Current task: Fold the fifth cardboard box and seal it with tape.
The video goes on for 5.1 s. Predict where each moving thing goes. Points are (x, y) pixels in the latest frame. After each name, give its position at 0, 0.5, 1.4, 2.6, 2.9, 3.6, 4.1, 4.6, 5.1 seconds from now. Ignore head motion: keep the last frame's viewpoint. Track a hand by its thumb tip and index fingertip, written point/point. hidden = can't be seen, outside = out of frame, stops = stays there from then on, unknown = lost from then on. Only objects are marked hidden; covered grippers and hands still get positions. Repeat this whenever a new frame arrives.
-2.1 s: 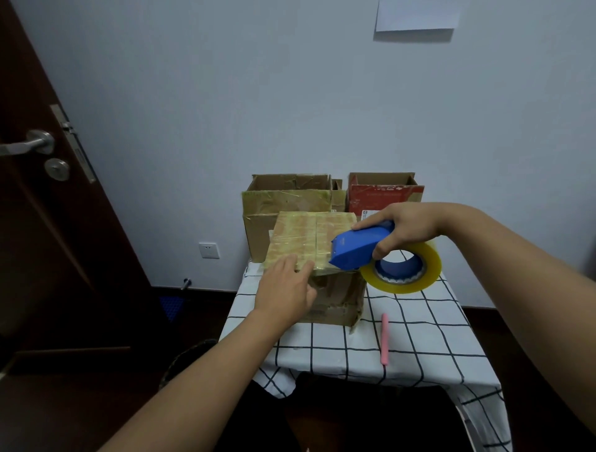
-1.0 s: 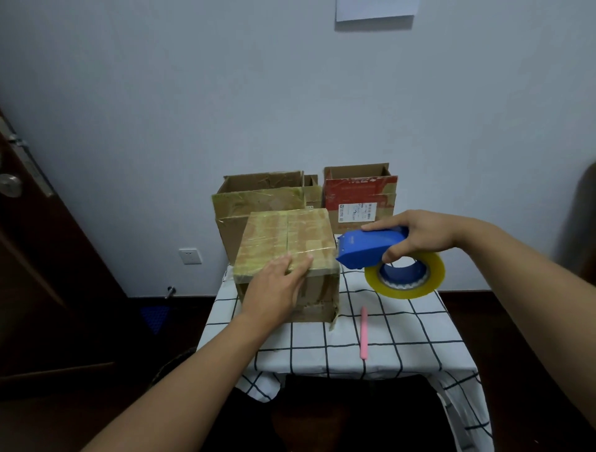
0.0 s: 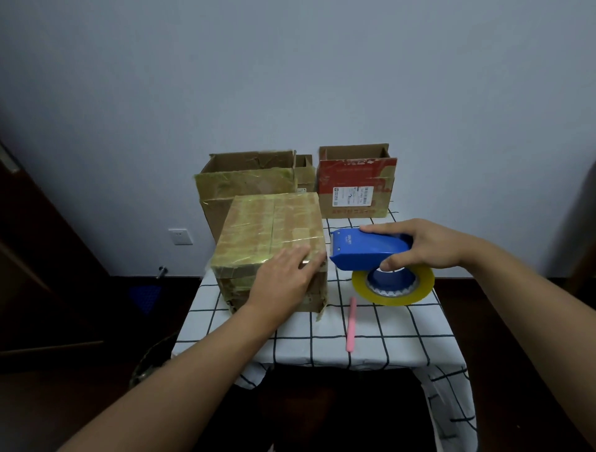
blue tape dispenser with yellow tape roll: (379, 262) (394, 264) (389, 269) (291, 192) stops
left hand: (300, 287)/(314, 254) (318, 271)/(318, 255) (308, 289)/(327, 258) (235, 270)/(213, 241) (226, 277)/(209, 249) (230, 269)/(227, 256) (228, 271)/(225, 255) (214, 274)/(210, 262) (211, 274)/(212, 274)
right hand: (377, 265)/(358, 228) (389, 264)/(361, 234) (376, 270)/(368, 238) (284, 187)/(298, 151) (290, 187)/(302, 152) stops

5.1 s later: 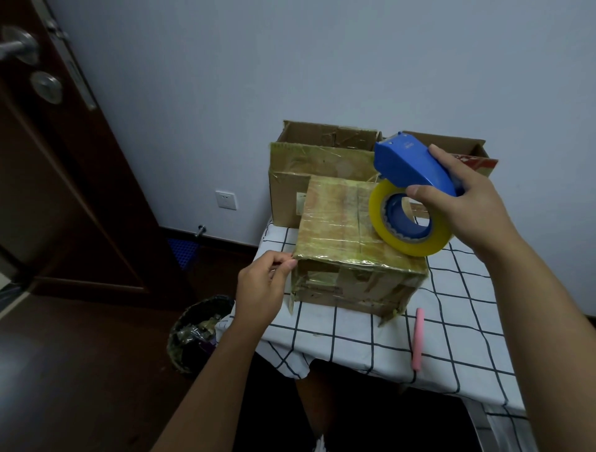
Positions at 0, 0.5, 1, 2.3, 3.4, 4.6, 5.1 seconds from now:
left hand: (290, 261)/(292, 261) (285, 255)/(294, 254) (286, 245)/(285, 248) (300, 269)/(293, 250) (359, 261)/(346, 247) (413, 270)/(394, 267) (420, 277)/(404, 268)

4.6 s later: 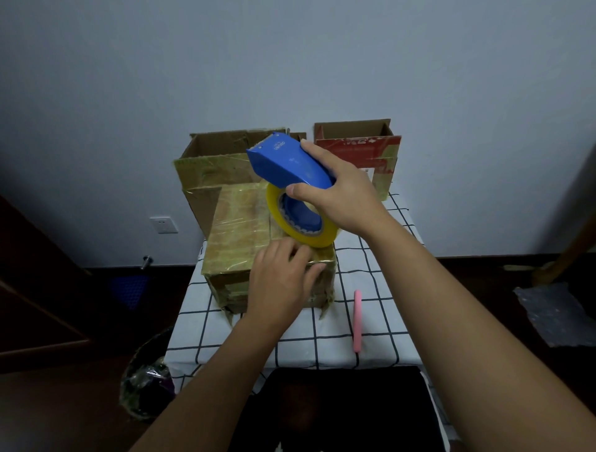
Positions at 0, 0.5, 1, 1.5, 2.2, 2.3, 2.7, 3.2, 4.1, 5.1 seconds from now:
taped brown cardboard box: (268, 250) (269, 249) (270, 248) (271, 247) (268, 248) (268, 247) (263, 250) (266, 248) (249, 262) (271, 256)
blue tape dispenser with yellow tape roll: (296, 186) (296, 187) (297, 186) (298, 185) (293, 188) (296, 187) (302, 185) (391, 196) (376, 188) (370, 200)
left hand: (320, 261)/(303, 262) (328, 266)/(313, 261) (335, 263)/(329, 258) (335, 259)/(326, 260) (302, 259)/(291, 264) (296, 261)/(290, 259) (285, 269)/(275, 263) (327, 250)/(300, 215) (268, 247)/(253, 204) (281, 276)/(274, 239)
right hand: (288, 185)/(302, 139) (290, 186)/(304, 138) (289, 185)/(303, 139) (289, 183)/(302, 137) (285, 183)/(297, 137) (289, 182)/(300, 136) (297, 185)/(309, 135) (386, 192)/(408, 148) (370, 186)/(389, 139) (365, 200)/(380, 147)

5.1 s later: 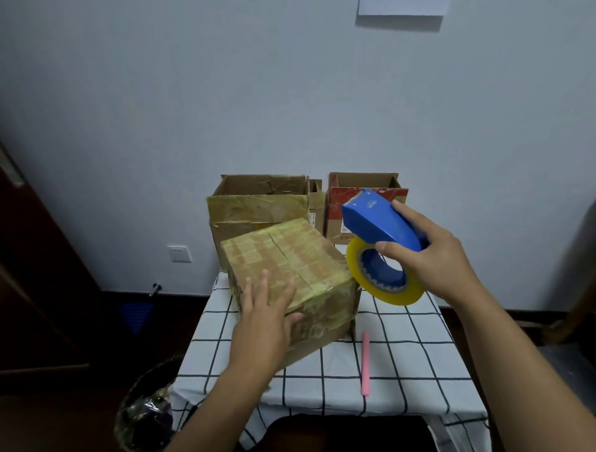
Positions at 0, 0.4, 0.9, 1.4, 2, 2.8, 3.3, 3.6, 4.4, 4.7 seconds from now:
taped brown cardboard box: (292, 289) (289, 290) (282, 293) (282, 293) (282, 293) (282, 293) (282, 293) (282, 293) (278, 292) (277, 292)
blue tape dispenser with yellow tape roll: (384, 245) (368, 251) (331, 259) (305, 264) (348, 295) (354, 273) (343, 278) (343, 278) (337, 281) (337, 283)
left hand: (300, 308)/(295, 274) (268, 302)/(280, 274) (250, 247)/(264, 259) (248, 253)/(259, 256) (211, 273)/(201, 285) (229, 278)/(220, 292) (224, 285)/(221, 299) (221, 280)/(196, 278) (232, 308)/(237, 288) (235, 310)/(239, 290)
right hand: (380, 245)/(393, 201) (364, 250)/(368, 200) (335, 260)/(326, 208) (309, 277)/(294, 217) (341, 295)/(316, 249) (333, 271)/(305, 243) (318, 278)/(295, 253) (319, 277)/(295, 252) (313, 279)/(290, 252) (311, 282)/(289, 255)

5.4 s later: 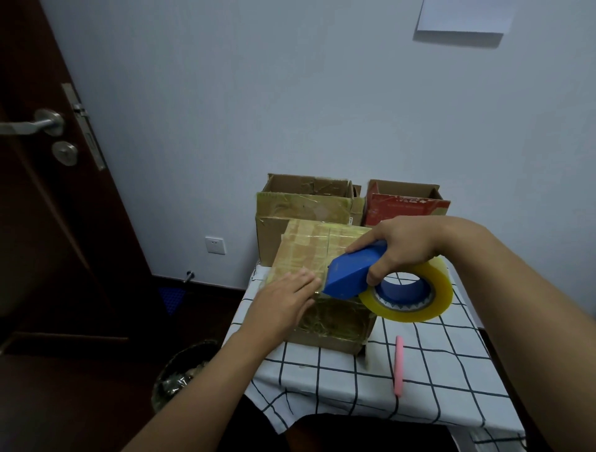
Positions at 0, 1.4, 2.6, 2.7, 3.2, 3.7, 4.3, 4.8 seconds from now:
taped brown cardboard box: (322, 287) (332, 281) (342, 279) (341, 278) (340, 278) (339, 279) (337, 279) (323, 280)
blue tape dispenser with yellow tape roll: (387, 281) (442, 310) (459, 320) (453, 309) (428, 293) (451, 331) stops
left hand: (310, 305)/(317, 280) (357, 316)/(372, 288) (364, 323)/(391, 295) (361, 328)/(383, 306) (372, 316)/(392, 297) (364, 306)/(377, 285) (360, 318)/(354, 275) (281, 303)/(268, 274)
right hand: (363, 278)/(341, 252) (426, 310)/(406, 269) (440, 317)/(426, 282) (433, 305)/(432, 271) (428, 305)/(427, 274) (433, 350)/(432, 324) (372, 320)/(374, 285) (364, 320)/(364, 295)

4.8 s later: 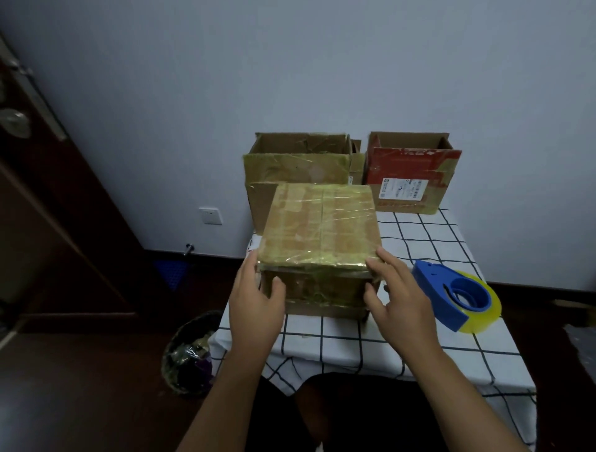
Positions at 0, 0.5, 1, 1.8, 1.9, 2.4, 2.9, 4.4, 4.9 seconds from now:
left hand: (275, 277)/(258, 246) (282, 266)/(278, 251) (280, 265)/(275, 253) (305, 262)/(276, 254) (315, 267)/(282, 251) (327, 264)/(286, 253) (320, 266)/(279, 253) (254, 279)/(245, 259) (256, 267)/(258, 271)
right hand: (367, 289)/(366, 262) (368, 288)/(367, 266) (370, 269)/(366, 265) (359, 273)/(368, 265) (355, 276)/(373, 266) (342, 268)/(372, 264) (372, 278)/(364, 251) stops

